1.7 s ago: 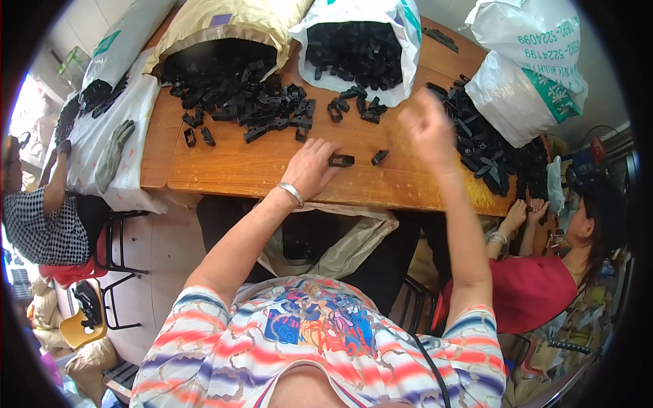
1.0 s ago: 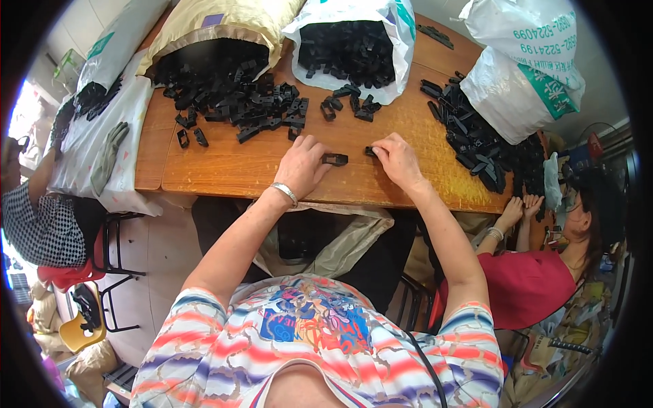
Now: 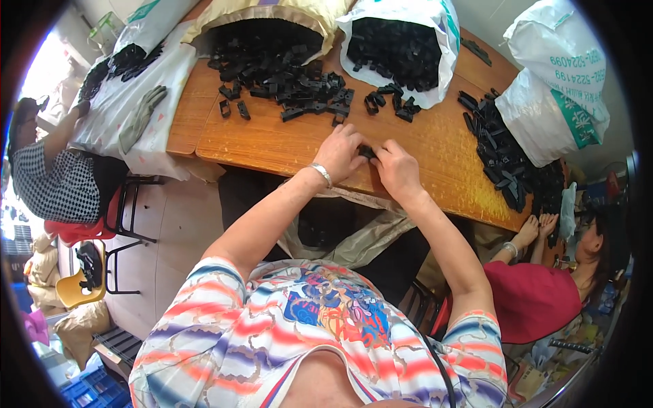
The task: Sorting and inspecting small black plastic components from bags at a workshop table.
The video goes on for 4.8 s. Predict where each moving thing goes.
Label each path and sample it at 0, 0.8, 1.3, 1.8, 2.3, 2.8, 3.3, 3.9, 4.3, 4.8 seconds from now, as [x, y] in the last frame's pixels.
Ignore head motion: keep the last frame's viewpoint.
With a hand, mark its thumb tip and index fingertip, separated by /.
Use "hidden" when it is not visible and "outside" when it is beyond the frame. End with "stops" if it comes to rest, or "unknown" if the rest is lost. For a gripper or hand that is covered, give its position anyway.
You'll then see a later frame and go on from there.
small black plastic insert: [404, 114] [403, 115] [404, 134] [398, 141] [370, 147] [364, 144] [368, 147] [369, 148] [370, 160] hidden
left hand: [361, 158]/[362, 143] [355, 147]/[359, 135] [356, 149]/[361, 135] [356, 148]/[358, 135] [357, 152]/[358, 139] [354, 147]/[355, 135] [358, 150]/[359, 139] [353, 140]/[356, 135] [352, 160]/[360, 147] [365, 113]/[372, 107]
right hand: [373, 164]/[375, 152] [402, 121]/[405, 111] [396, 134]/[400, 137] [402, 140]/[400, 133] [372, 153]/[374, 145] [370, 153]/[368, 142] [366, 152]/[370, 144] [361, 152]/[370, 143] [364, 164]/[366, 153] [366, 186]/[367, 182]

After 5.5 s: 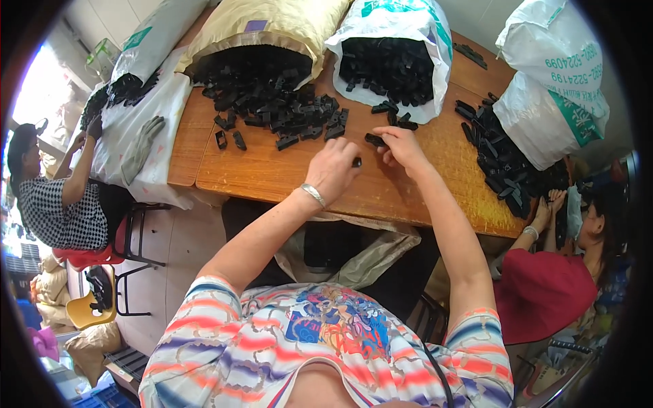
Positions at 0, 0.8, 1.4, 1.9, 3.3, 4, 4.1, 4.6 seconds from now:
black plastic rectangular housing: [355, 161] [347, 160] [348, 186] hidden hidden hidden hidden hidden
small black plastic insert: [374, 140] [357, 160] [353, 190] hidden hidden hidden hidden hidden
black plastic rectangular housing: [335, 132] [335, 132] [335, 132] [343, 132] [355, 162] hidden hidden hidden
small black plastic insert: hidden [394, 119] [394, 119] [394, 119] [365, 163] hidden hidden hidden
black plastic rectangular housing: hidden hidden hidden hidden [314, 131] [339, 144] [343, 146] [363, 156]
left hand: [358, 168]/[357, 155] [345, 167]/[344, 153] [338, 167]/[352, 151] [345, 136]/[342, 124] [354, 170]/[354, 157] [316, 137]/[315, 126] [313, 134]/[312, 126] [358, 167]/[356, 155]
right hand: [381, 136]/[373, 131] [360, 164]/[358, 156] [356, 195]/[360, 187] [386, 149]/[389, 142] [367, 167]/[364, 158] [346, 237]/[343, 224] [342, 237]/[341, 226] [412, 128]/[416, 118]

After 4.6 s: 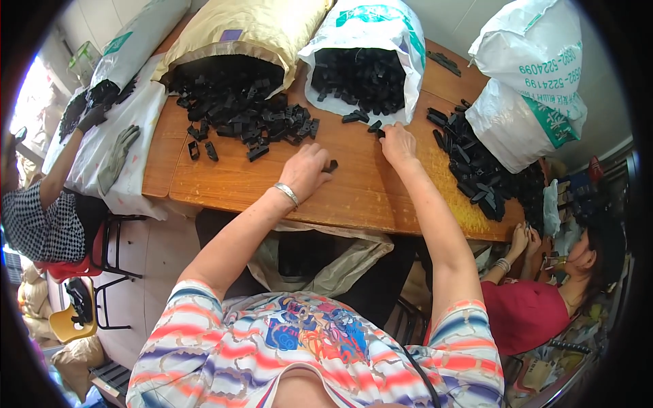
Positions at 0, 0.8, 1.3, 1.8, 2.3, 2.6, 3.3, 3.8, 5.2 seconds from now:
small black plastic insert: [381, 134] [350, 154] [323, 174] hidden hidden hidden hidden hidden hidden
black plastic rectangular housing: hidden hidden [257, 151] [292, 163] [332, 178] [328, 176] [331, 175] [326, 176] hidden
small black plastic insert: [374, 126] [374, 126] [374, 126] [374, 126] [375, 126] [370, 141] [373, 149] [334, 177] hidden
black plastic rectangular housing: hidden hidden hidden hidden [286, 144] [286, 144] [286, 144] [286, 144] [318, 167]
left hand: [326, 176]/[324, 164] [319, 172]/[317, 161] [319, 174]/[316, 163] [288, 142]/[291, 139] [329, 183]/[330, 169] [320, 184]/[322, 166] [321, 177]/[320, 165] [319, 180]/[319, 167] [316, 177]/[316, 159]
right hand: [380, 135]/[384, 126] [354, 159]/[354, 151] [331, 178]/[326, 167] [317, 252]/[313, 237] [378, 127]/[375, 119] [367, 143]/[368, 135] [371, 152]/[377, 144] [335, 181]/[333, 170] [350, 122]/[347, 111]

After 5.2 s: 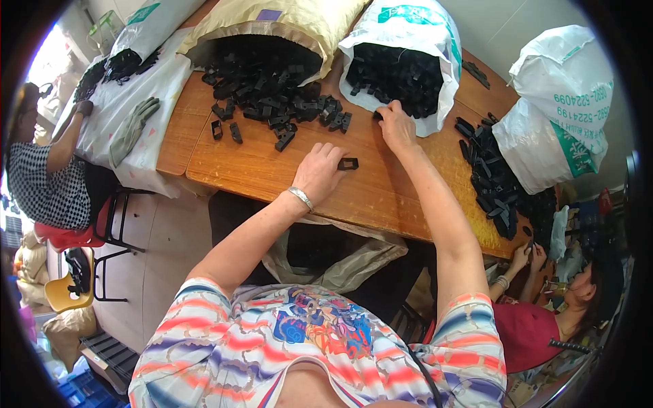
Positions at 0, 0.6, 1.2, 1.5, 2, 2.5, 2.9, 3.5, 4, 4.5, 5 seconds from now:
black plastic rectangular housing: [347, 163] [363, 173] [363, 170] [361, 168] hidden hidden hidden hidden hidden hidden hidden
small black plastic insert: [379, 115] [389, 160] [373, 173] [365, 171] hidden hidden hidden hidden hidden hidden hidden
black plastic rectangular housing: hidden hidden [336, 121] [336, 121] [341, 133] [348, 147] [345, 155] [344, 165] [342, 165] hidden hidden
small black plastic insert: hidden [397, 126] [397, 126] [397, 126] [397, 126] [394, 126] [381, 159] [360, 166] [347, 168] hidden hidden
black plastic rectangular housing: hidden hidden hidden hidden hidden hidden hidden hidden hidden [292, 130] [352, 169]
left hand: [342, 172]/[344, 154] [355, 173]/[363, 155] [357, 172]/[360, 161] [357, 170]/[360, 159] [337, 125]/[344, 113] [343, 168]/[349, 162] [334, 150]/[352, 145] [333, 167]/[333, 155] [337, 166]/[336, 156] [295, 138]/[292, 125] [347, 166]/[352, 160]
right hand: [380, 121]/[378, 110] [387, 164]/[389, 154] [372, 175]/[374, 165] [370, 181]/[369, 167] [326, 251]/[327, 238] [395, 130]/[394, 122] [385, 150]/[380, 151] [360, 173]/[362, 161] [351, 181]/[355, 174] [335, 240]/[334, 225] [394, 126]/[396, 118]

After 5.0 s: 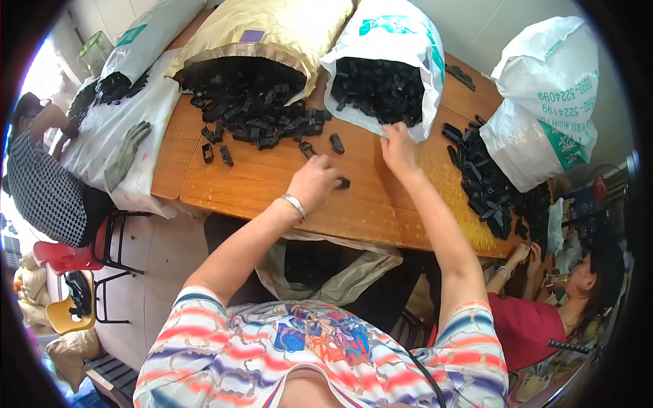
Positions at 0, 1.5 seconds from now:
left hand: [336, 181]/[341, 174] [328, 191]/[331, 178]
right hand: [381, 137]/[383, 128] [345, 191]/[343, 182]

